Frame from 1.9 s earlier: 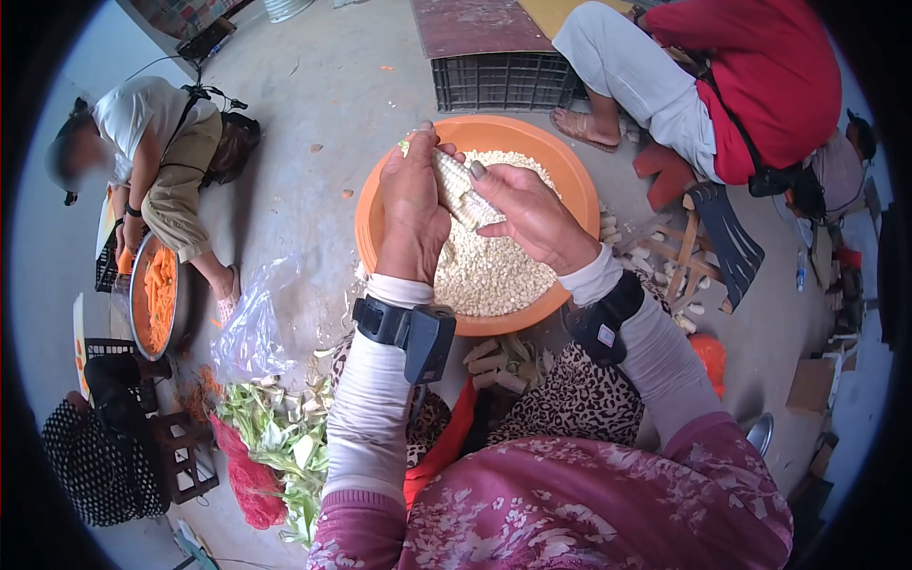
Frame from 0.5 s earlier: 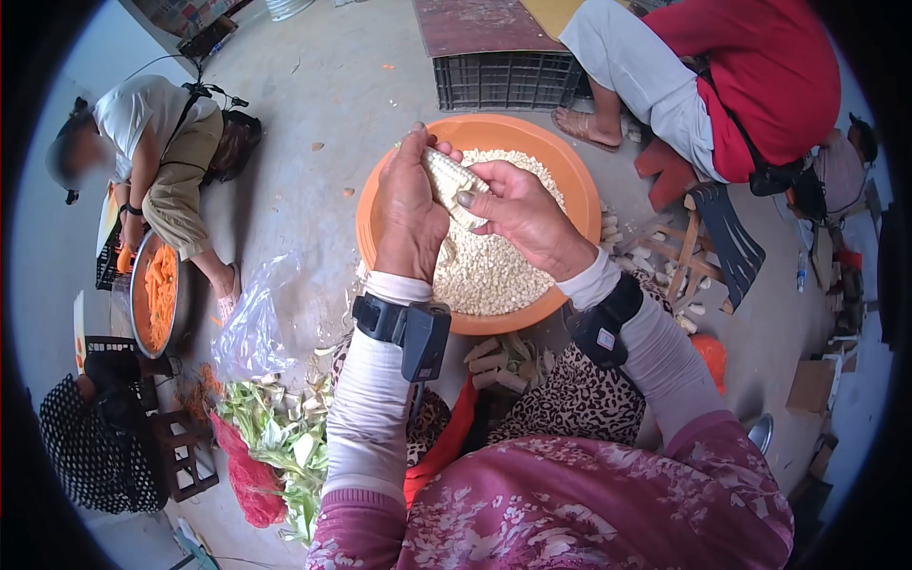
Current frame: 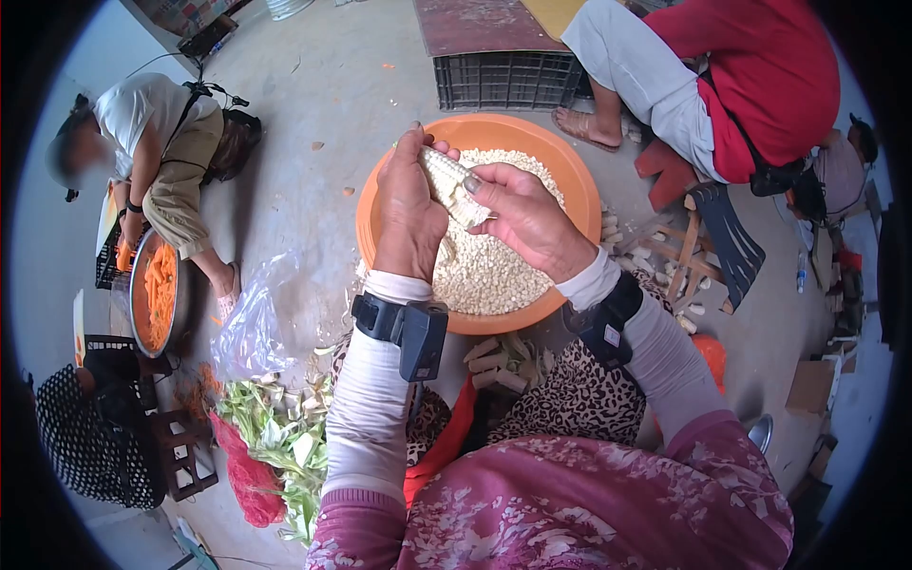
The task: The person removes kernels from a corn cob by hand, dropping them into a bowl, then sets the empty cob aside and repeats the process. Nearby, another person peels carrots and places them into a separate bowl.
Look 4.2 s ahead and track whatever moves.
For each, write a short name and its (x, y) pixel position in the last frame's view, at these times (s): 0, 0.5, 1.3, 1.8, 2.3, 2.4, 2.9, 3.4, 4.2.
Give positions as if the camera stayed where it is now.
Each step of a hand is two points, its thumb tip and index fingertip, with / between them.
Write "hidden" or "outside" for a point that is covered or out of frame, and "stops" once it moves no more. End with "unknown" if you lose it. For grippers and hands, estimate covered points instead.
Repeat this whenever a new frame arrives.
left hand: (419, 129)/(430, 138) (426, 127)/(437, 136) (425, 125)/(437, 136) (445, 126)/(449, 137) (438, 127)/(447, 138) (435, 126)/(446, 138) (435, 131)/(447, 138) stops
right hand: (477, 179)/(463, 178) (464, 190)/(460, 178) (476, 188)/(473, 175) (487, 201)/(484, 185) (505, 188)/(488, 174) (506, 184)/(491, 172) (468, 203)/(478, 180) (476, 199)/(477, 190) (473, 196)/(468, 188)

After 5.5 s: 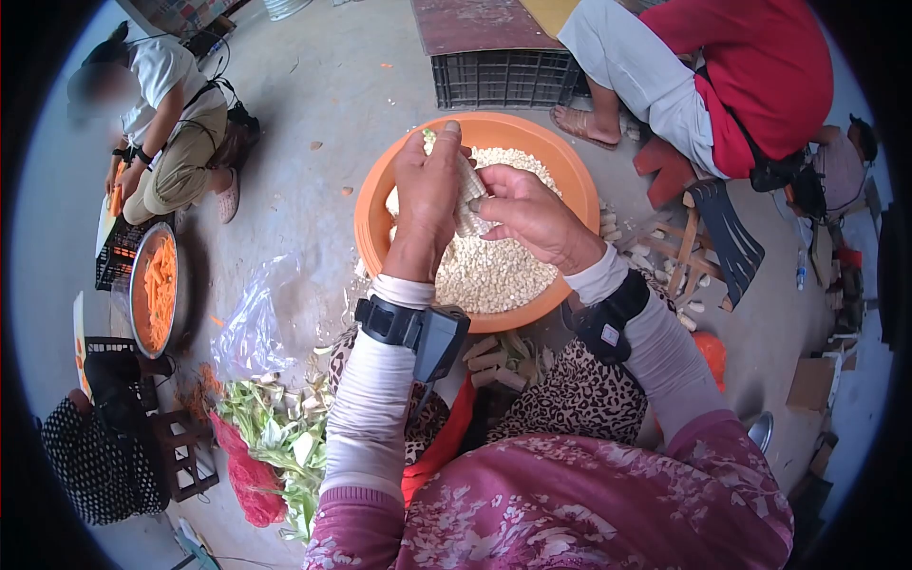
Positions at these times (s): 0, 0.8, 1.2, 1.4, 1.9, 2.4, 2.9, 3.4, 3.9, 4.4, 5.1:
partly shelled white corn cob: (465, 188) (458, 187) (463, 188) (462, 186) (458, 185) (463, 170) (493, 131) (495, 134) (553, 178) (545, 171) (543, 170)
left hand: (453, 124)/(459, 139) (430, 126)/(446, 138) (440, 126)/(452, 139) (440, 125)/(452, 137) (422, 124)/(443, 138) (413, 115)/(451, 126) (443, 131)/(473, 139) (507, 150)/(516, 152) (553, 198)/(563, 198) (551, 185)/(552, 196) (546, 181)/(551, 198)
right hand: (475, 204)/(463, 187) (493, 202)/(477, 176) (483, 202)/(471, 186) (487, 194)/(478, 181) (495, 174)/(489, 186) (485, 213)/(464, 178) (508, 180)/(496, 145) (537, 155)/(512, 135) (558, 122)/(535, 134) (556, 112)/(538, 127) (552, 113)/(540, 130)

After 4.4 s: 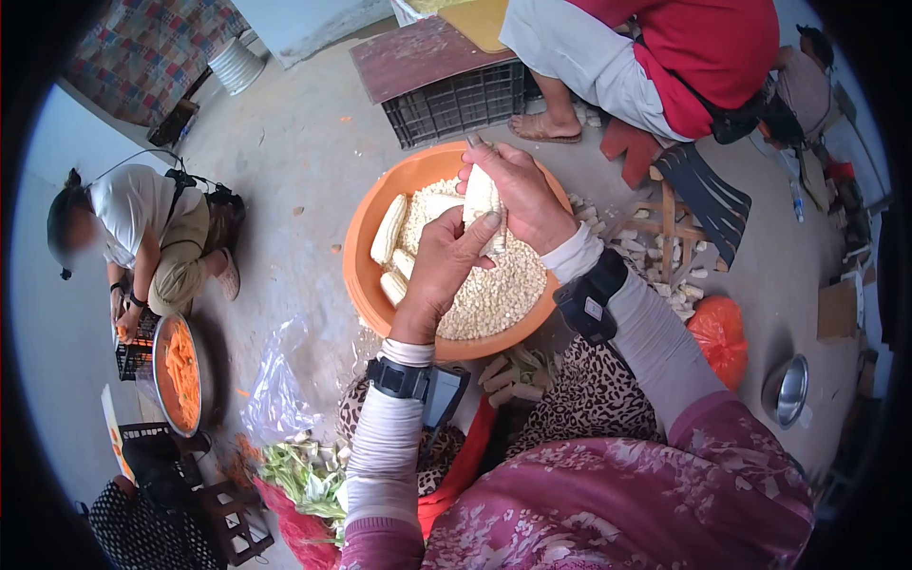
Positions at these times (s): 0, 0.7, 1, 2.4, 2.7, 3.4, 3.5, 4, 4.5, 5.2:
left hand: (487, 212)/(498, 219) (482, 210)/(496, 222) (470, 205)/(492, 218) (446, 194)/(485, 203) (462, 202)/(485, 210) (448, 197)/(478, 200) (449, 198)/(476, 199) (461, 206)/(482, 206) (453, 199)/(476, 199) (454, 211)/(469, 202)

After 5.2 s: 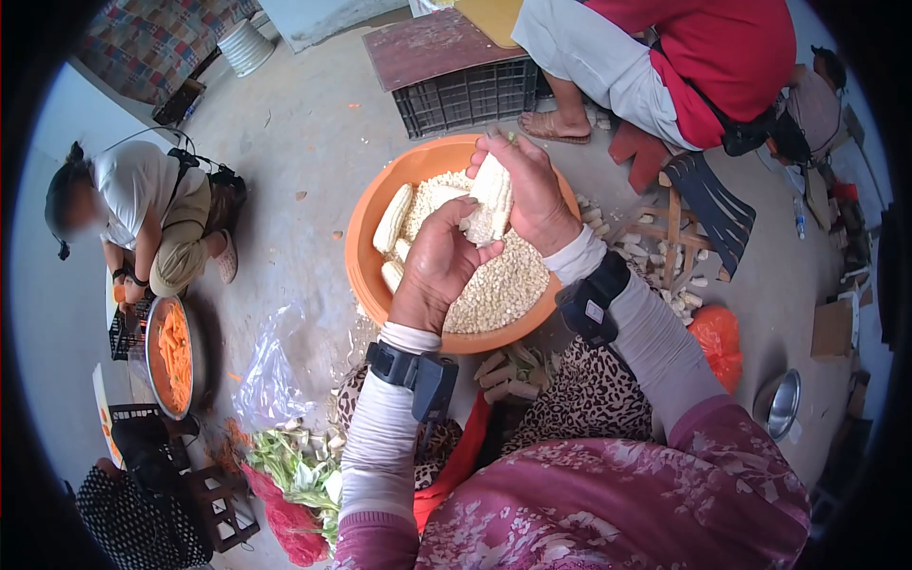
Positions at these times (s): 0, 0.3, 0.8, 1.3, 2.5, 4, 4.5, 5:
left hand: (468, 201)/(483, 194) (465, 213)/(477, 201) (471, 216)/(486, 195) (481, 200)/(493, 193) (486, 199)/(494, 195) (479, 206)/(494, 197) stops
right hand: (494, 133)/(486, 145) (470, 149)/(471, 161) (473, 144)/(475, 156) (498, 126)/(496, 143) (496, 129)/(494, 146) (492, 130)/(494, 148) (482, 141)/(483, 152) (490, 133)/(484, 148)

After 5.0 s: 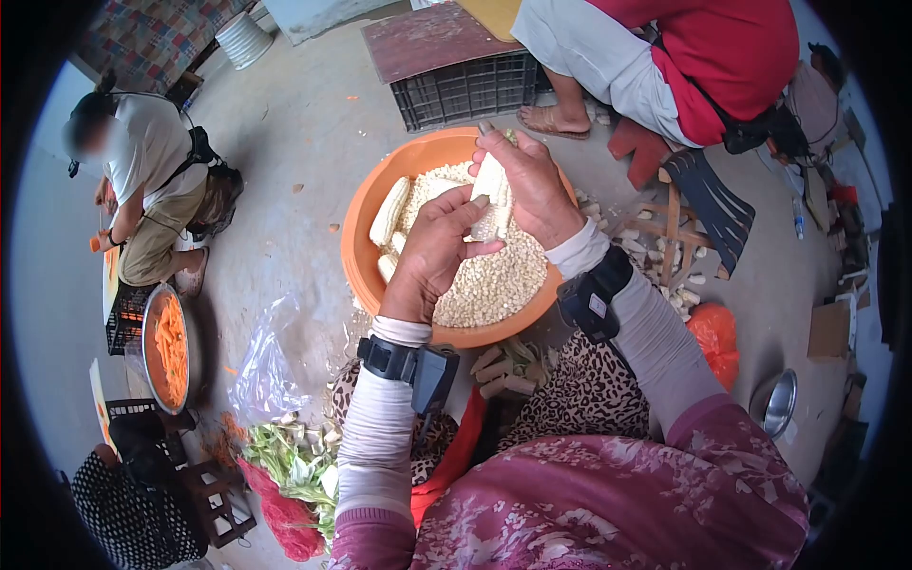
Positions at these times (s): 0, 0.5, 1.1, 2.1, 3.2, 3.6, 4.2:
right hand: (488, 125)/(482, 140) (477, 135)/(478, 145) (481, 130)/(479, 141) (483, 135)/(478, 143) (462, 144)/(467, 145) (470, 138)/(474, 140) (468, 138)/(472, 143)

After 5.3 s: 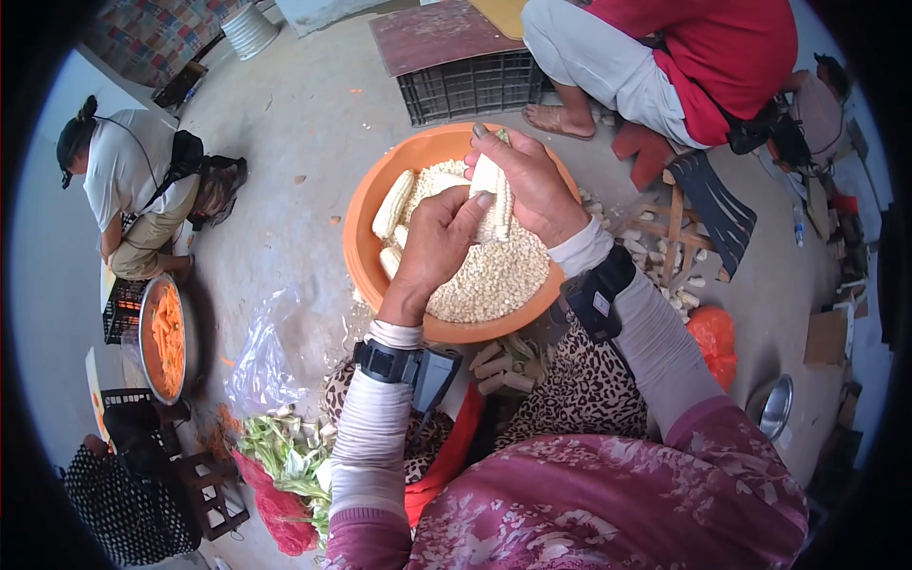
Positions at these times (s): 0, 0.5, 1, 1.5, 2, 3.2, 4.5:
partly shelled white corn cob: (490, 185) (479, 180) (484, 177) (482, 176) (482, 178) (481, 175) (474, 177)
left hand: (486, 198)/(492, 204) (479, 181)/(488, 192) (464, 180)/(482, 179) (471, 183)/(487, 192) (462, 174)/(481, 179) (462, 171)/(481, 177) (449, 181)/(464, 188)

